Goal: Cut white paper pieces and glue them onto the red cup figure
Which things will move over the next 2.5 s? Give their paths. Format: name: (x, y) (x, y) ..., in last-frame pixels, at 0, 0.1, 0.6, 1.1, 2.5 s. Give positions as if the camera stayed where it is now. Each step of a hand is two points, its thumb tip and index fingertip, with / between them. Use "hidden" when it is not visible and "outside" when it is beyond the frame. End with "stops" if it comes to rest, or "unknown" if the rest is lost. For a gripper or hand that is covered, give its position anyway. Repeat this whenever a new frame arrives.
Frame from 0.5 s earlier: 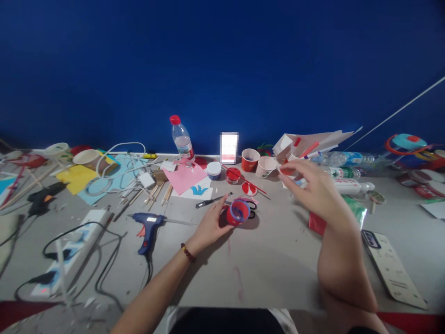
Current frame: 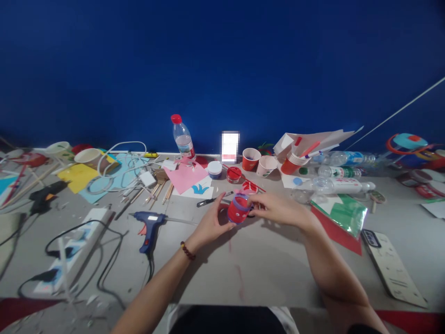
red cup figure with purple trim: (238, 209) (239, 209) (244, 207) (250, 206) (235, 218)
left hand: (235, 225)/(225, 192) (235, 224)/(223, 192) (224, 207)/(221, 192) (225, 207)/(226, 209) (234, 223)/(231, 201)
right hand: (248, 210)/(250, 214) (250, 208)/(253, 213) (256, 201)/(257, 205) (263, 198)/(263, 202) (245, 211)/(243, 218)

